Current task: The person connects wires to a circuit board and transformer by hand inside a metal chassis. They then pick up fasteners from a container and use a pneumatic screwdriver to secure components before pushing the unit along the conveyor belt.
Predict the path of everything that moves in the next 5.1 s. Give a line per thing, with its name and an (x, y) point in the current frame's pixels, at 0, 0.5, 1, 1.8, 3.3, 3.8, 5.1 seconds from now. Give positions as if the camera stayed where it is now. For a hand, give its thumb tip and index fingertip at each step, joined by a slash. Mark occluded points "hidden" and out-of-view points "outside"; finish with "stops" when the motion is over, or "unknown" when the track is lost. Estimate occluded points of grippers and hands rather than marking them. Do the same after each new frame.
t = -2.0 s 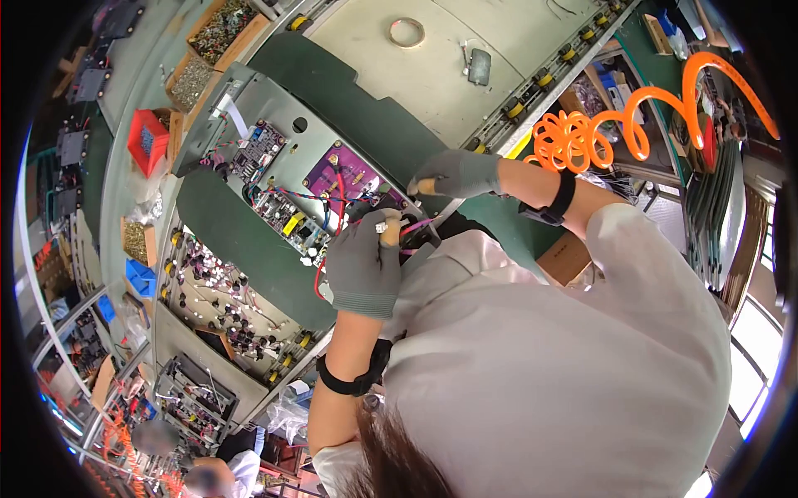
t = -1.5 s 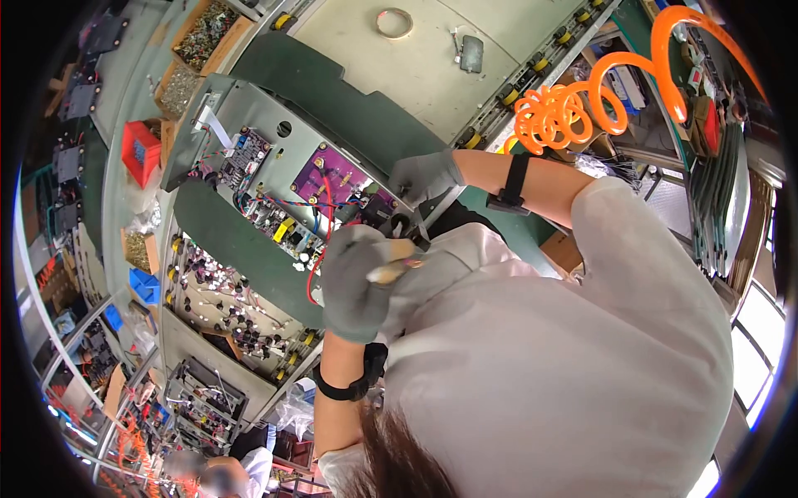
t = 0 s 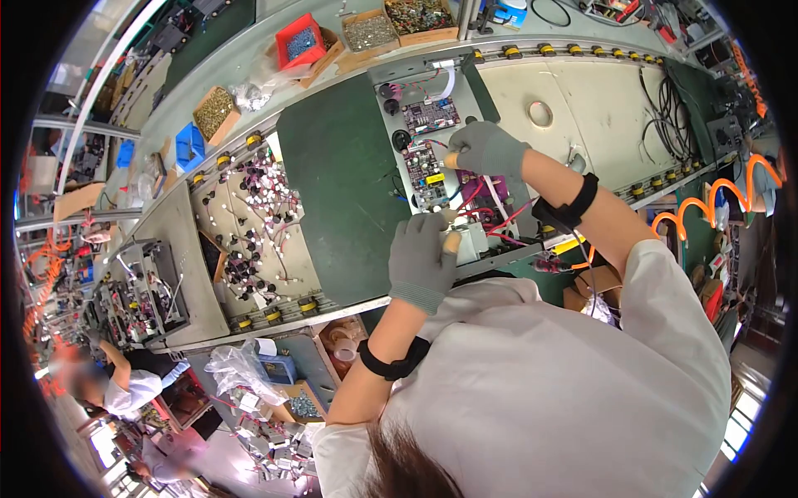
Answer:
grey metal chassis with circuit boards: (449, 168) (449, 168) (449, 168) (449, 168) (476, 164) (478, 161) (531, 157)
left hand: (450, 237)/(446, 217) (451, 242)/(454, 222) (452, 247)/(459, 225) (440, 247)/(440, 223) (486, 249)/(484, 237) (508, 256)/(488, 251) (526, 237)/(528, 227)
right hand: (453, 160)/(460, 156) (445, 166)/(452, 158) (446, 167)/(458, 161) (446, 165)/(455, 165) (527, 228)/(549, 237) (534, 227)/(544, 230) (580, 194)/(583, 209)

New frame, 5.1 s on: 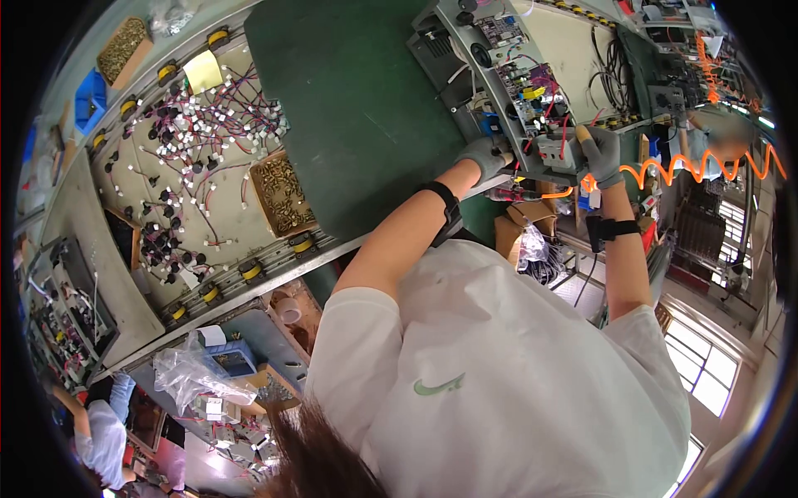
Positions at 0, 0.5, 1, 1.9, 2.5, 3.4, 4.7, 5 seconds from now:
grey metal chassis with circuit boards: (514, 87) (516, 88) (496, 81) stops
left hand: (509, 166)/(506, 156) (470, 139)/(467, 135) (460, 145)/(464, 142) (467, 179)/(466, 185) (482, 146)/(488, 151) (474, 154)/(477, 144) (487, 147)/(486, 133) (485, 153)/(489, 144)
right hand: (580, 131)/(577, 144) (584, 129)/(582, 138) (490, 170)/(484, 164) (485, 144)/(487, 145) (509, 169)/(511, 161) (490, 151)/(495, 152) (494, 155)/(487, 147) (517, 192)/(505, 179)

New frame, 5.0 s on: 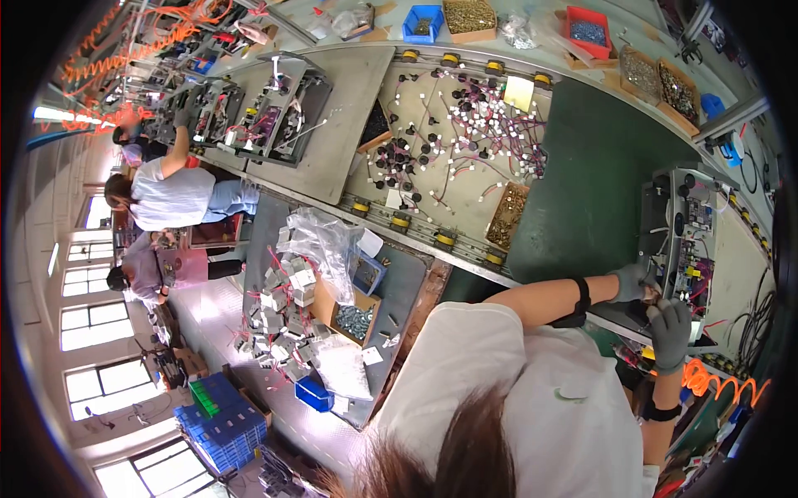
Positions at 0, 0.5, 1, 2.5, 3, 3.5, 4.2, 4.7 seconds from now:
short cable with white connectors: hidden hidden hidden (634, 219) hidden hidden (663, 218) (644, 210)
left hand: (647, 298)/(653, 295) (643, 304)/(648, 294) (637, 294)/(642, 285) (636, 223)/(640, 221) (662, 233)/(661, 228) (668, 235)/(670, 235) (665, 227)/(672, 225) (652, 215)/(654, 213)
right hand: (655, 323)/(656, 307) (648, 309)/(646, 298) (658, 301)/(657, 289) (645, 271)/(652, 273) (689, 256)/(695, 245) (695, 239)/(704, 227) (675, 229)/(679, 217) (692, 224)/(693, 210)

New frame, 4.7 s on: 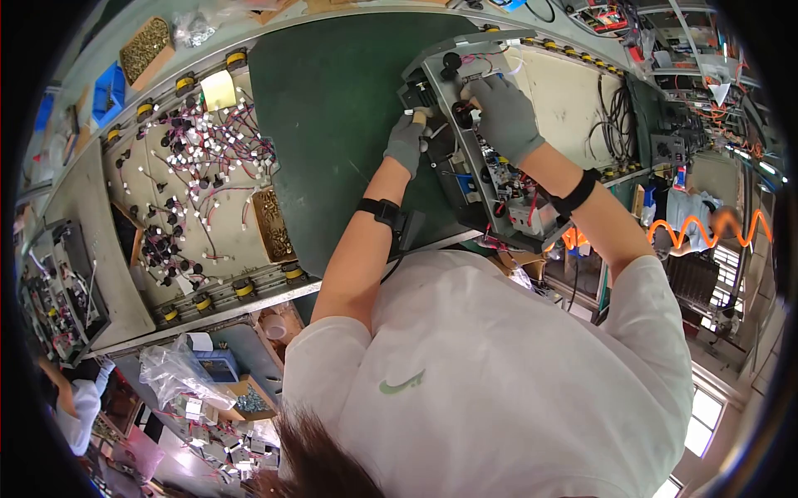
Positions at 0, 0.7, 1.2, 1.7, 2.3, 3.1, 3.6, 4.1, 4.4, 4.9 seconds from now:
short cable with white connectors: (413, 118) hidden hidden hidden (404, 109) (457, 118) (455, 117) (458, 116) (460, 116) (477, 109)
left hand: (424, 118)/(427, 113) (451, 130)/(453, 118) (449, 122)/(454, 114) (453, 127)/(461, 113) (410, 116)/(413, 101) (469, 128)/(467, 115) (469, 123)/(465, 112) (470, 122)/(467, 110) (471, 124)/(468, 112) (477, 125)/(482, 105)
right hand: (481, 108)/(474, 93) (494, 126)/(480, 108) (491, 122)/(477, 107) (468, 115)/(451, 101) (536, 88)/(522, 73) (531, 93)/(523, 86) (523, 96)/(509, 85) (523, 95)/(509, 84) (516, 97)/(508, 88) (513, 97)/(508, 86)

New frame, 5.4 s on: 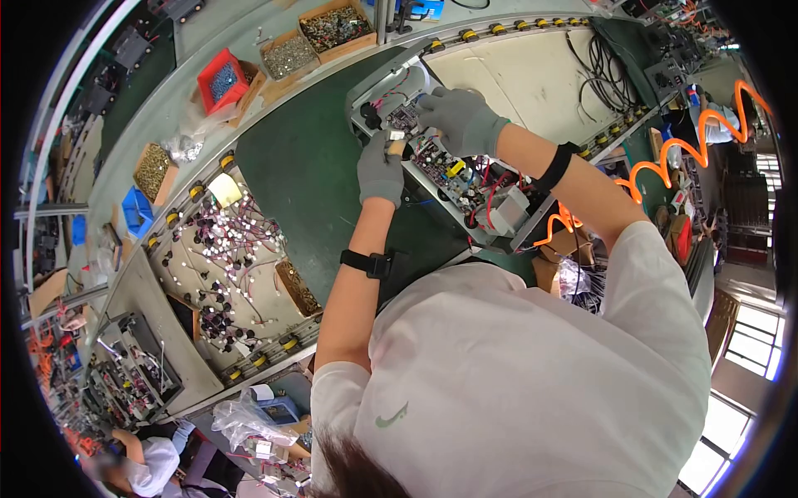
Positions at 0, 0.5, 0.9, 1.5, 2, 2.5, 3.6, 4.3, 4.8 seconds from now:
grey metal chassis with circuit boards: (444, 152) (444, 152) (444, 152) (444, 152) (444, 152) (444, 152) (462, 158) (387, 203) (382, 182)
short cable with white connectors: (397, 136) (415, 131) (417, 129) (425, 128) (423, 126) (424, 126) hidden hidden hidden
left hand: (393, 152)/(390, 133) (397, 142)/(400, 128) (396, 132)/(399, 120) (416, 138)/(414, 127) (414, 126)/(403, 119) (416, 126)/(405, 118) (393, 178)/(395, 166) (315, 214)/(337, 200) (360, 198)/(348, 186)
right hand: (445, 137)/(426, 126) (472, 164)/(428, 132) (478, 174)/(432, 137) (477, 174)/(432, 137) (473, 176)/(431, 136) (470, 172)/(437, 142) (511, 231)/(566, 203) (451, 104)/(452, 91) (440, 107)/(445, 90)

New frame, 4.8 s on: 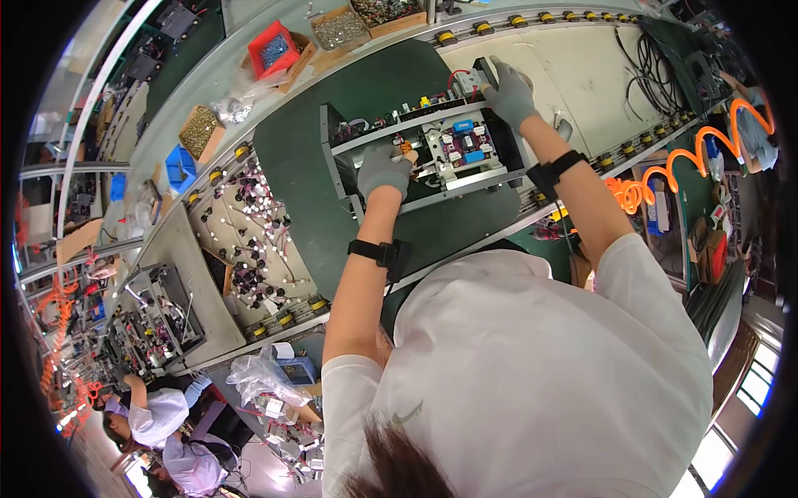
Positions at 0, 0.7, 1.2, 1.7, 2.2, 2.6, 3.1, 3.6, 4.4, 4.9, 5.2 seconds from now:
pneumatic screwdriver: (549, 229) hidden hidden hidden hidden hidden hidden hidden (552, 233) (592, 220) (570, 196)
left hand: (403, 162)/(392, 150) (423, 145)/(420, 135) (422, 146)/(423, 141) (426, 154)/(422, 134) (418, 148)/(420, 132) (424, 140)/(420, 135) (422, 136)/(421, 141) (407, 138)/(405, 145) (333, 263)/(316, 257) (344, 272)/(315, 273) (366, 261)/(334, 261)
right hand: (486, 83)/(492, 67) (451, 139)/(443, 131) (447, 139)/(441, 132) (443, 140)/(439, 133) (448, 143)/(438, 133) (445, 146)/(438, 138) (473, 153)/(469, 143) (497, 161)/(492, 154) (541, 235)/(554, 229) (584, 218)/(596, 205) (577, 182)/(576, 168)

